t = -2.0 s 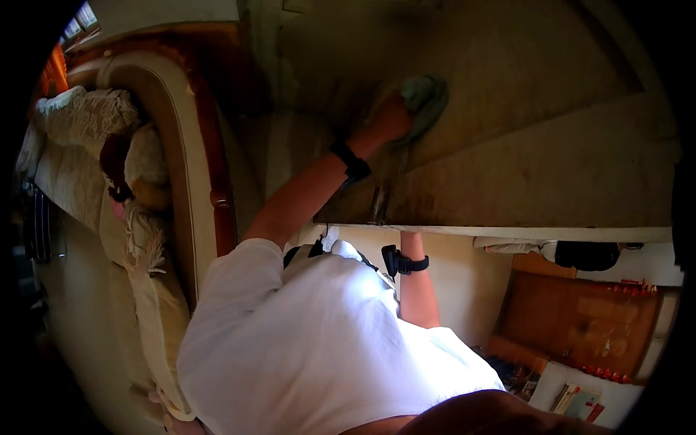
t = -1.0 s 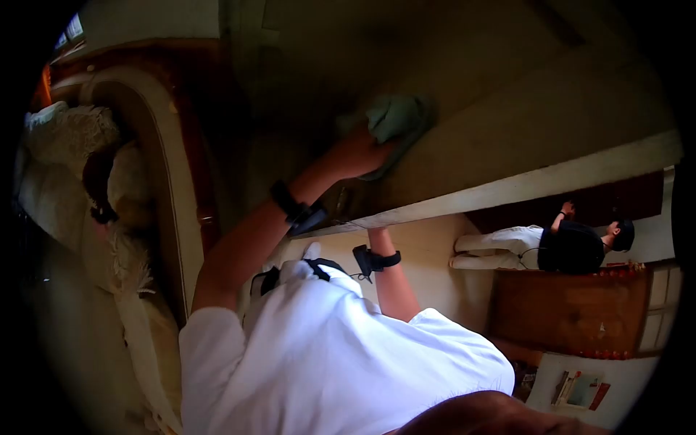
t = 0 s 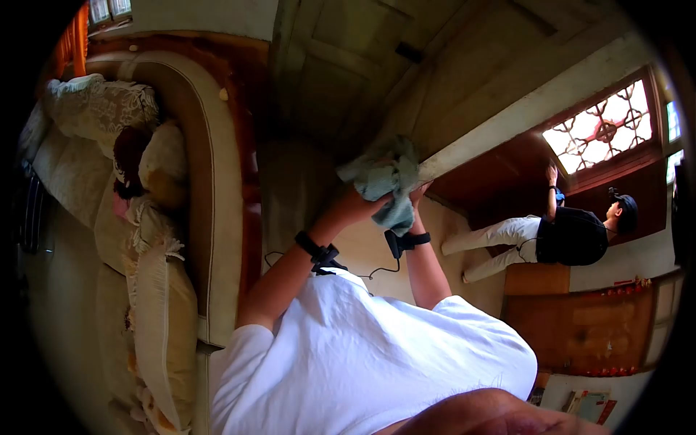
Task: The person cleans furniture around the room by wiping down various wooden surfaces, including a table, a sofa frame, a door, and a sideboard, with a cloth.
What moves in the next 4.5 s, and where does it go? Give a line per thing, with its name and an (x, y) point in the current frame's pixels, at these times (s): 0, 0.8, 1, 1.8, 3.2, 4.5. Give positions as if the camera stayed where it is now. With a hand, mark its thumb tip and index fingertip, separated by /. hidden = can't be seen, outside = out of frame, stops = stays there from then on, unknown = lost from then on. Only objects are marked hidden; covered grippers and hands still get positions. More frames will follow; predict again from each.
green cloth: (386, 179) (306, 206) (285, 195) (260, 274) (266, 316) outside
wooden door, red on one side: (478, 98) (438, 183) (514, 186) (366, 140) outside outside
left hand: (395, 197)/(394, 167) (314, 208)/(306, 183) (285, 190)/(276, 169) (253, 296)/(238, 289) (274, 326)/(262, 316) outside
right hand: (412, 175)/(412, 163) (386, 128)/(379, 127) (373, 109)/(372, 102) (303, 65)/(316, 45) (279, 309)/(246, 321) outside

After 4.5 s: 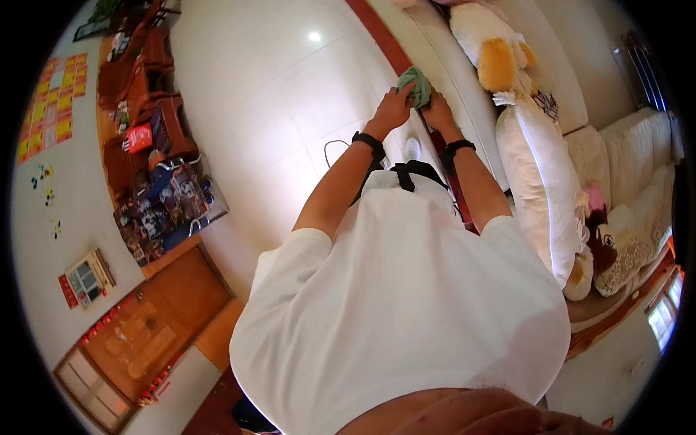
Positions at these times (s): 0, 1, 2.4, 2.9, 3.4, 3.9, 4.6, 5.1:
green cloth: (414, 86) (375, 27) outside outside outside hidden hidden hidden
left hand: (410, 100)/(414, 83) (358, 33)/(368, 17) outside outside outside outside unknown
right hand: (421, 106)/(430, 82) (383, 48)/(398, 29) outside outside outside unknown

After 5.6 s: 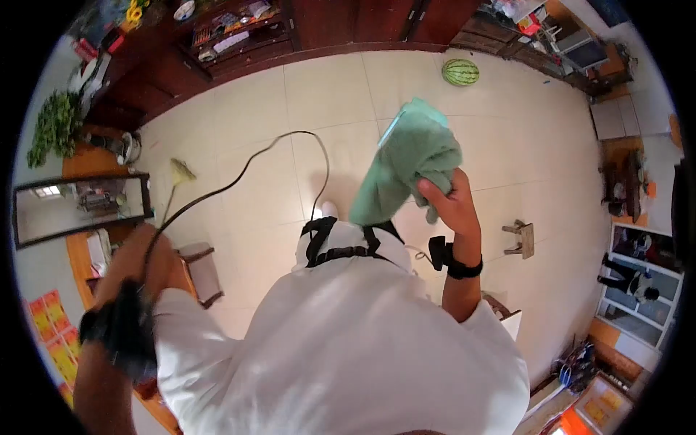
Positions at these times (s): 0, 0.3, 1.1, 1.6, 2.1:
green cloth: (411, 161) (377, 51) outside outside outside
right hand: (418, 187)/(415, 177) (387, 73)/(383, 60) outside outside outside

